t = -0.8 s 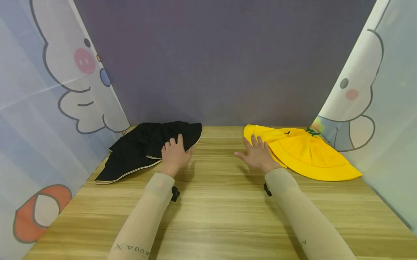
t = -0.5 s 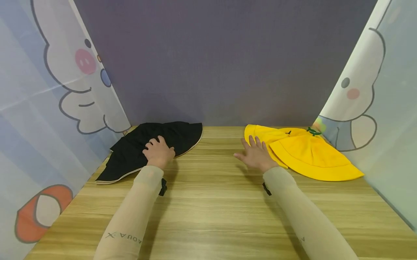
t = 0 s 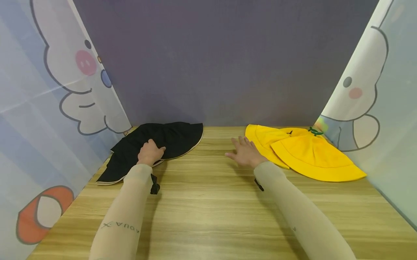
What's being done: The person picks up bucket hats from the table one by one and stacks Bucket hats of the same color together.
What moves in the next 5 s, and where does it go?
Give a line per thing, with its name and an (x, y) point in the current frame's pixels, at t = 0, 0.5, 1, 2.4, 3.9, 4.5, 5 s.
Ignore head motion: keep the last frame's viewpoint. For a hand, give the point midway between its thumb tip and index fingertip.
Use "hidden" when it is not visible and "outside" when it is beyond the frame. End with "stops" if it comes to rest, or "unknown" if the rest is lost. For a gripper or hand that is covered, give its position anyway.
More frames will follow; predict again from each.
black bucket hat with cream trim: (177, 138) (177, 139) (179, 142) (207, 153) (225, 167) stops
left hand: (153, 146) (153, 149) (153, 148) (181, 154) (202, 162) (209, 176) (209, 176)

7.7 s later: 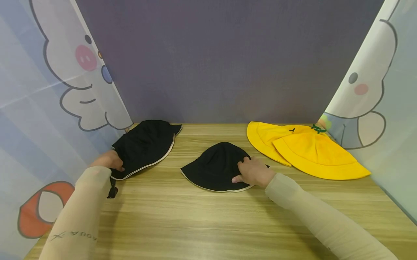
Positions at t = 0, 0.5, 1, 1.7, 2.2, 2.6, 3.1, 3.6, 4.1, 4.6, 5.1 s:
black bucket hat with cream trim: (143, 148) (153, 148) (167, 151) (171, 150) (172, 149) (172, 150) (171, 150) (172, 149) (176, 148) (184, 140) (193, 137)
left hand: (111, 165) (126, 159) (142, 157) (144, 161) (145, 162) (145, 161) (145, 161) (145, 161) (144, 152) (151, 148) (158, 144)
right hand: (238, 177) (238, 177) (238, 176) (236, 173) (218, 151) (201, 141) (194, 145) (196, 145) (195, 138) (208, 133) (223, 131)

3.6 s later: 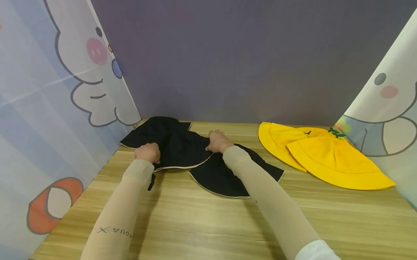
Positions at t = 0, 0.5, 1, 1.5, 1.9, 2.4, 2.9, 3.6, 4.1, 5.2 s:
black bucket hat with cream trim: (181, 149) (185, 148) (194, 140) (204, 137) (218, 143) (231, 157) (237, 166) (235, 167) (231, 166) (229, 166)
left hand: (153, 160) (152, 150) (160, 147) (167, 143) (181, 144) (198, 157) (205, 168) (202, 173) (201, 167) (174, 147)
right hand: (206, 145) (205, 138) (218, 133) (235, 132) (251, 143) (270, 154) (276, 167) (272, 178) (259, 178) (256, 180)

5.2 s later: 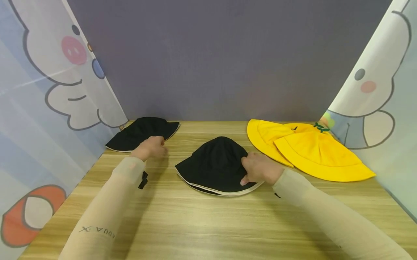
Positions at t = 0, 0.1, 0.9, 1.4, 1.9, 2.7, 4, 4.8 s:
black bucket hat with cream trim: (143, 132) (143, 132) (143, 132) (148, 136) (149, 136) (152, 141) (168, 147) (167, 147)
left hand: (162, 148) (155, 146) (146, 147) (130, 146) (124, 149) (125, 151) (139, 152) (140, 154)
right hand: (245, 178) (245, 178) (244, 176) (243, 176) (242, 175) (242, 174) (247, 173) (225, 145)

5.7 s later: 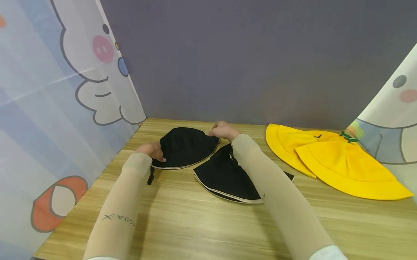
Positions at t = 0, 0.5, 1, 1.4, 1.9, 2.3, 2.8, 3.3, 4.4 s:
black bucket hat with cream trim: (186, 147) (185, 147) (184, 147) (186, 146) (190, 141) (197, 136) (213, 136) (234, 145) (243, 167)
left hand: (158, 153) (158, 153) (157, 154) (159, 152) (156, 143) (159, 133) (177, 133) (196, 141) (211, 165)
right hand: (208, 131) (207, 138) (203, 135) (207, 129) (215, 131) (227, 134) (247, 138) (271, 152) (283, 177)

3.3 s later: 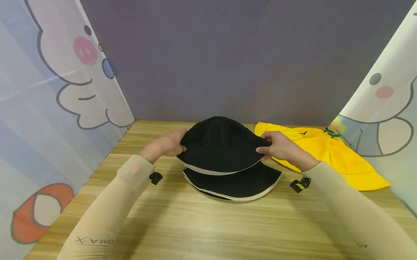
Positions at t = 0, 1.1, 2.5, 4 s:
black bucket hat with cream trim: (222, 144) (232, 166) (231, 164) (192, 148)
left hand: (185, 142) (201, 166) (232, 174) (189, 154)
right hand: (259, 150) (271, 175) (255, 176) (298, 157)

